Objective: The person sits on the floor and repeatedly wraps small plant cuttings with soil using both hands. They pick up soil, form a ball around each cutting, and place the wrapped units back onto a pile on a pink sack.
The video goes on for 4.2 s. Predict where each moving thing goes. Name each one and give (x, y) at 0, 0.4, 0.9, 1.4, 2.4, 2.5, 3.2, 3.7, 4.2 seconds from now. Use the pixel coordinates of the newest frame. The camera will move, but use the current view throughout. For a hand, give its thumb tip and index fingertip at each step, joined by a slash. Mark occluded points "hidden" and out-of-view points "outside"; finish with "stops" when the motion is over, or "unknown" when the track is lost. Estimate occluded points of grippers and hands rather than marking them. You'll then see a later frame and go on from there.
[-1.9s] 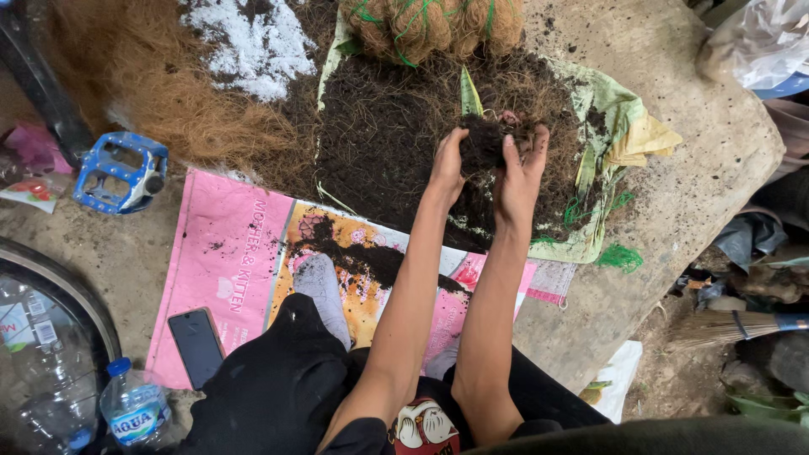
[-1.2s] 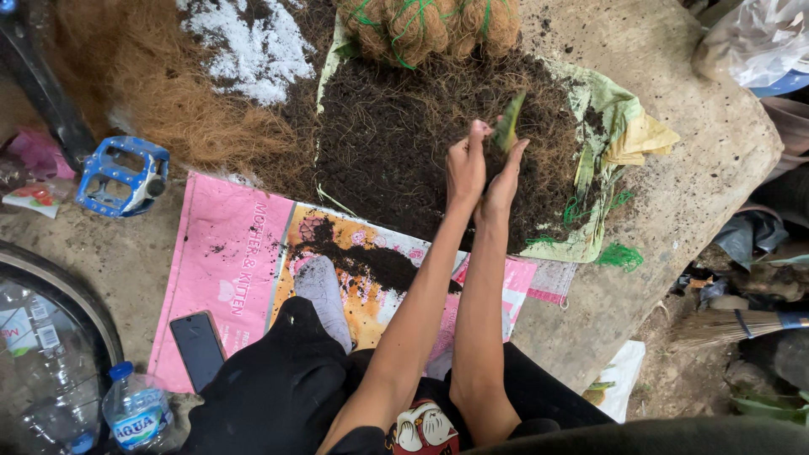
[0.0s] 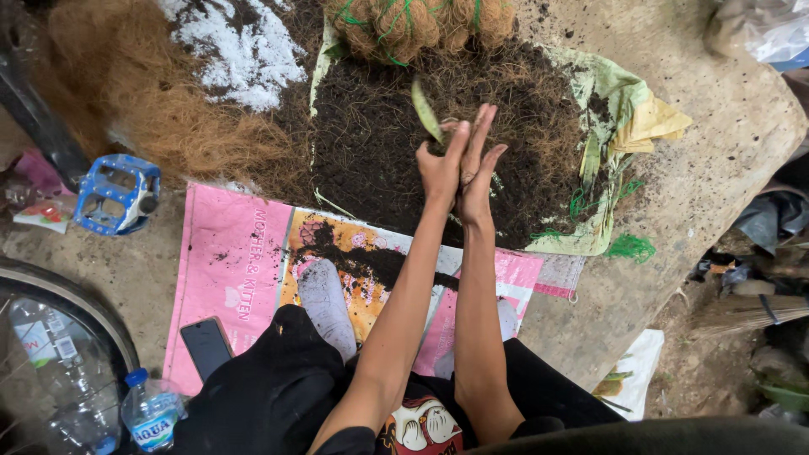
green leaf cutting with soil ball: (445, 139) (399, 130) (395, 139) (401, 129) (413, 122) (405, 121) (405, 136) (428, 127) (445, 136)
left hand: (465, 124)/(449, 130) (417, 112)/(403, 123) (404, 121)/(387, 127) (422, 124)/(416, 114) (433, 123)/(413, 116) (430, 117)/(415, 107) (407, 118)/(404, 126) (444, 124)/(414, 131) (469, 128)/(468, 133)
right hand: (506, 151)/(495, 109) (495, 188)/(529, 189) (411, 171)/(428, 136) (486, 140)/(492, 137) (483, 175)/(508, 168) (460, 184)/(491, 177) (435, 168)/(443, 160) (482, 120)/(487, 108) (512, 132)/(490, 119)

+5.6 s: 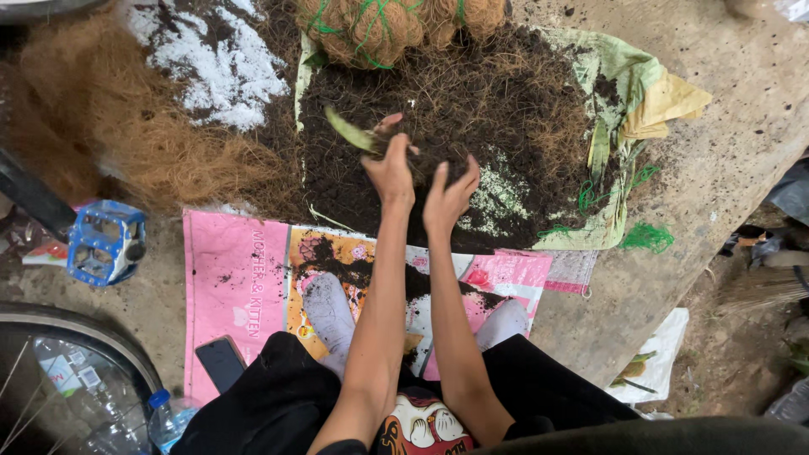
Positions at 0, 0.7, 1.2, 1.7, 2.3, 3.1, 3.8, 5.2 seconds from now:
green leaf cutting with soil ball: (386, 145) (354, 143) (356, 132) (391, 134) (418, 140) (437, 145) (389, 143) (440, 149)
left hand: (405, 138)/(400, 121) (373, 139)/(367, 127) (376, 118)/(371, 109) (371, 119)/(392, 108) (424, 125)/(427, 125) (417, 136)/(433, 133) (399, 129)/(367, 131) (404, 132)/(437, 126)
right hand: (441, 158)/(474, 150) (391, 151)/(389, 117) (482, 125)/(498, 129) (394, 184)/(396, 159) (507, 119)/(483, 135) (456, 140)/(454, 116) (408, 195)/(460, 165) (465, 130)/(460, 123)

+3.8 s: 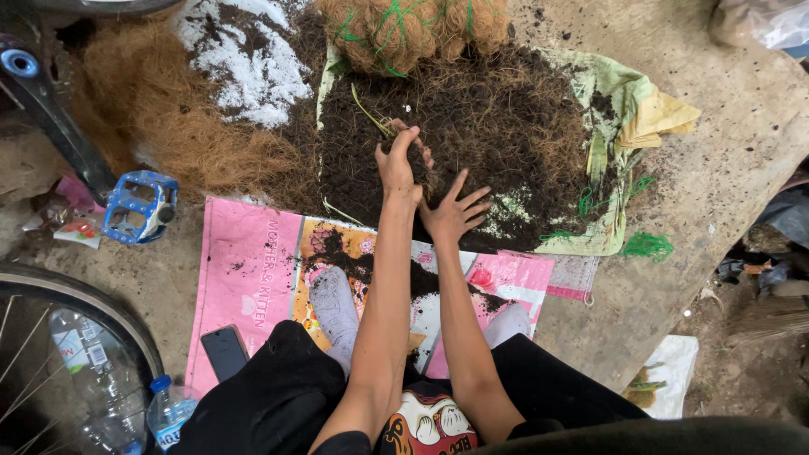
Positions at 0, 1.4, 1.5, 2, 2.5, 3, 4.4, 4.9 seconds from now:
green leaf cutting with soil ball: (402, 145) (449, 148) (449, 150) (444, 148) (396, 139) (424, 149) (423, 157) (415, 152)
left hand: (412, 131)/(382, 135) (416, 131)/(446, 131) (419, 131)/(451, 133) (434, 132)/(433, 135) (416, 134)/(389, 132) (422, 138)/(410, 131) (410, 140)/(422, 139) (435, 147)/(422, 125)
right hand: (418, 198)/(467, 173) (471, 127)/(466, 122) (475, 130)/(469, 123) (475, 139)/(465, 124) (431, 189)/(473, 170) (434, 185)/(435, 170) (421, 195)/(446, 169) (421, 204)/(425, 192)

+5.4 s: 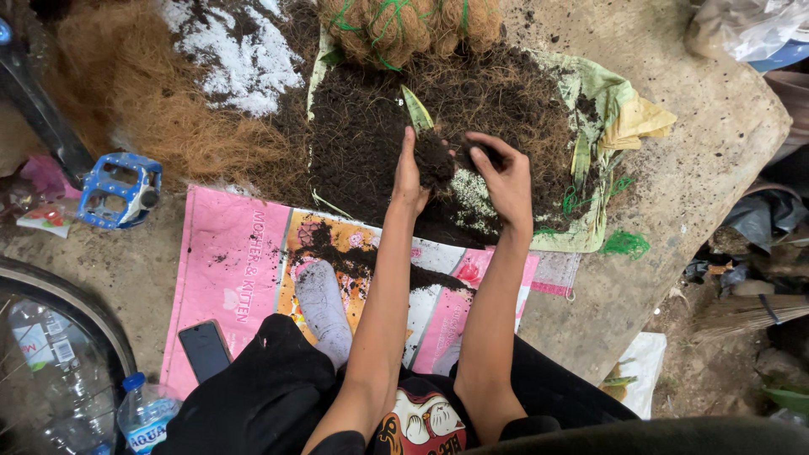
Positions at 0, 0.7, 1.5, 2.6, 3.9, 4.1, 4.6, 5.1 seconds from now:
green leaf cutting with soil ball: (430, 149) (401, 151) (412, 150) (408, 156) (457, 159) (462, 157) (468, 164) (451, 162)
left hand: (405, 128)/(438, 131) (420, 138)/(413, 139) (389, 131)/(415, 129) (415, 136)/(382, 155) (451, 145)/(458, 145) (456, 147)/(455, 125) (471, 158)/(472, 133) (476, 152)/(465, 158)
right hand: (471, 153)/(469, 137) (400, 211)/(421, 180) (443, 197)/(441, 188) (374, 219)/(374, 197) (481, 148)/(452, 138) (490, 151)/(463, 134) (484, 153)/(460, 148) (515, 155)/(497, 126)

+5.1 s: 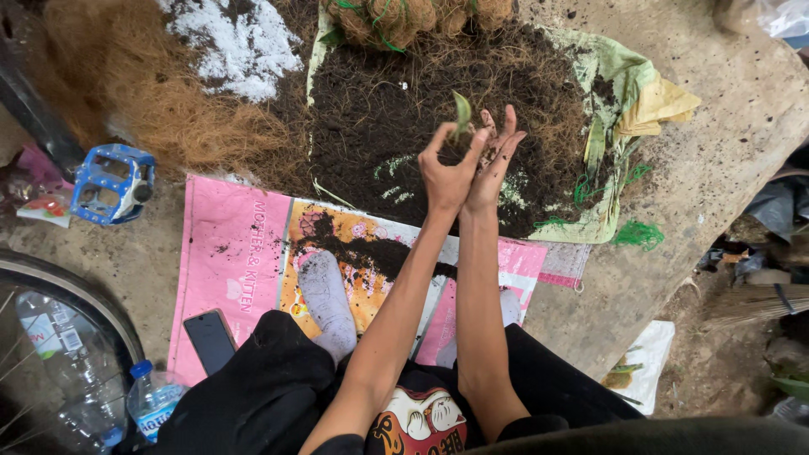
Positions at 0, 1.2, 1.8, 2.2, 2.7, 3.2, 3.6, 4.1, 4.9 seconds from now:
green leaf cutting with soil ball: (456, 145) (386, 117) (386, 123) (406, 120) (450, 129) (466, 133) (464, 136) (478, 139) (470, 146)
left hand: (483, 135)/(472, 141) (354, 107)/(387, 93) (402, 118)/(396, 102) (393, 103)/(404, 86) (430, 104)/(462, 112) (435, 123)/(465, 117) (427, 117)/(464, 113) (450, 120)/(455, 110) (459, 129)/(448, 107)
right hand: (525, 138)/(506, 106) (381, 189)/(392, 151) (368, 174)/(375, 146) (415, 173)/(419, 165) (526, 122)/(513, 118) (481, 122)/(477, 113) (496, 121)/(489, 107) (520, 131)/(470, 110) (479, 139)/(457, 137)

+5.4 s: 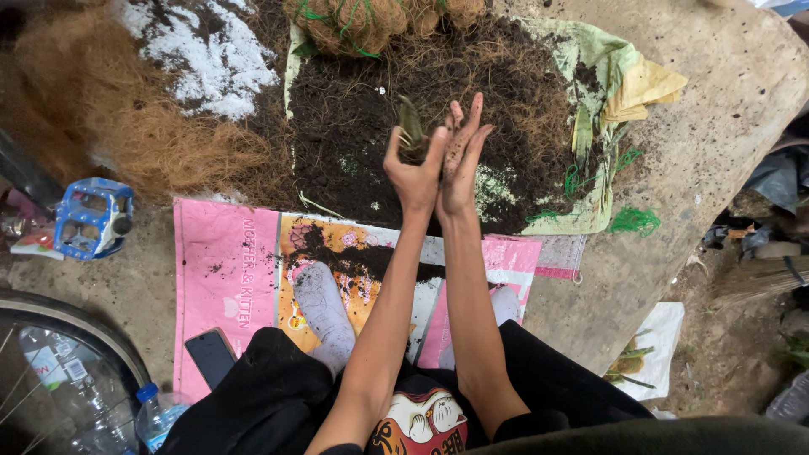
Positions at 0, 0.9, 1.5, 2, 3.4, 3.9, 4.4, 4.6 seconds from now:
green leaf cutting with soil ball: (415, 143) (346, 139) (337, 142) (321, 137) (374, 140) (420, 139) (429, 147) (416, 140)
left hand: (441, 132)/(428, 136) (335, 114)/(330, 113) (320, 125)/(331, 116) (288, 125)/(313, 103) (389, 120)/(393, 123) (393, 127)/(423, 123) (409, 126)/(438, 122) (437, 134)/(437, 130)
right hand: (493, 128)/(481, 93) (478, 167)/(496, 164) (376, 150)/(419, 111) (408, 152)/(409, 140) (474, 128)/(464, 139) (427, 130)/(426, 118) (455, 139)/(452, 120) (476, 134)/(453, 119)

